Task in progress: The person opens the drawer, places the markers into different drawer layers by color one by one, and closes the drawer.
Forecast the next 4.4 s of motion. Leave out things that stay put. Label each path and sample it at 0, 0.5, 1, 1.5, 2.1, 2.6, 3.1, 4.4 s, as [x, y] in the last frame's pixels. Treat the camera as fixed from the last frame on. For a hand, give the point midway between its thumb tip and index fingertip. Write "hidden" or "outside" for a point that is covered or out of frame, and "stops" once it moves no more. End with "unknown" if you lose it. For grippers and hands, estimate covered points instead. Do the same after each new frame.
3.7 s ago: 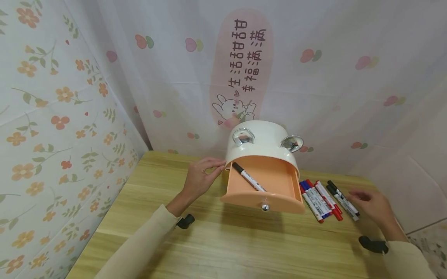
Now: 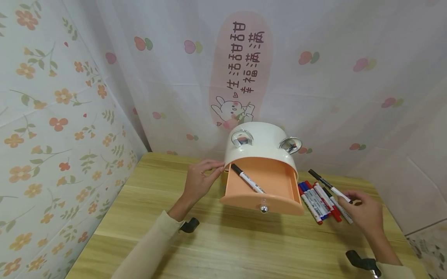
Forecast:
white marker with long black cap and black end: [331, 187] [326, 182] [326, 179] [307, 182] [286, 177] [277, 174] [273, 172] [257, 176]
right hand: [345, 198] [341, 193] [344, 190] [326, 193] [304, 184] [293, 178] [289, 179] [275, 189]

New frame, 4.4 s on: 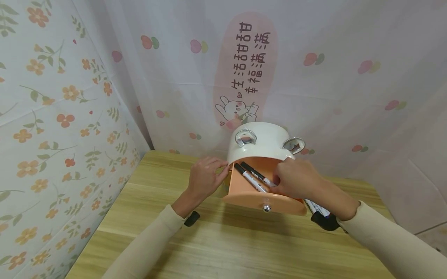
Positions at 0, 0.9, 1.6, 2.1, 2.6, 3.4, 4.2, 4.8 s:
right hand: [278, 189] [276, 189] [303, 180] [323, 188] [337, 199] [353, 214] [352, 218] [355, 215]

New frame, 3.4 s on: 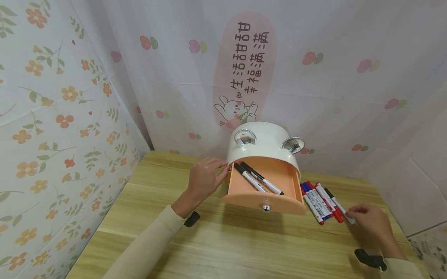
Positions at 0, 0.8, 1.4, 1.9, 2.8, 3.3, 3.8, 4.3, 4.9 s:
white marker with black cap: [339, 205] [340, 206] [342, 204] [339, 199] [331, 190] [327, 187] [326, 182] [324, 178] [320, 176]
right hand: [353, 213] [352, 217] [355, 214] [353, 210] [345, 200] [340, 195] [340, 191] [339, 189] [337, 187]

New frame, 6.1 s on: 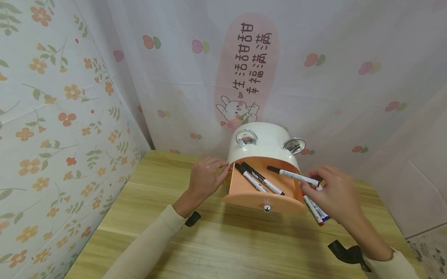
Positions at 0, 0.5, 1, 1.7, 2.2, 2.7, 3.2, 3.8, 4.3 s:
white marker with black cap: [293, 176] [289, 172] [286, 173] [281, 174] [274, 174] [270, 176] [269, 175] [269, 176] [274, 172]
right hand: [308, 183] [304, 180] [301, 181] [298, 186] [290, 186] [288, 188] [287, 189] [288, 185] [294, 184]

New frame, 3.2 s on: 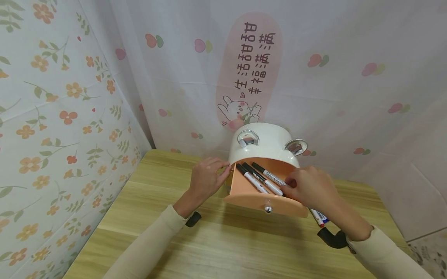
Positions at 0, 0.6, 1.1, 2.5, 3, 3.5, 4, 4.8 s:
orange drawer with silver knob: [267, 190] [267, 190] [267, 190] [267, 190] [266, 182] [265, 175] [265, 170] [266, 168]
right hand: [288, 190] [289, 187] [296, 185] [276, 215] [276, 203] [275, 191] [274, 183] [272, 183]

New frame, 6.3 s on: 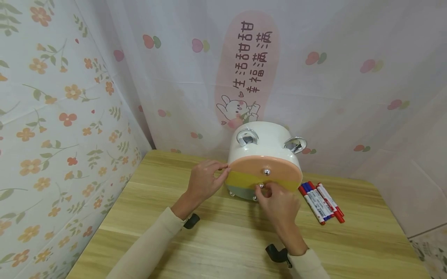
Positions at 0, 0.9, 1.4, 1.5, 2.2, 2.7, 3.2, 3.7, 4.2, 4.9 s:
yellow drawer with silver knob: [261, 182] [264, 188] [264, 188] [263, 187] [263, 193] [264, 201] [265, 206] stops
right hand: [265, 190] [262, 199] [264, 196] [264, 196] [262, 206] [263, 222] [264, 233] [277, 235] [320, 204] [320, 184]

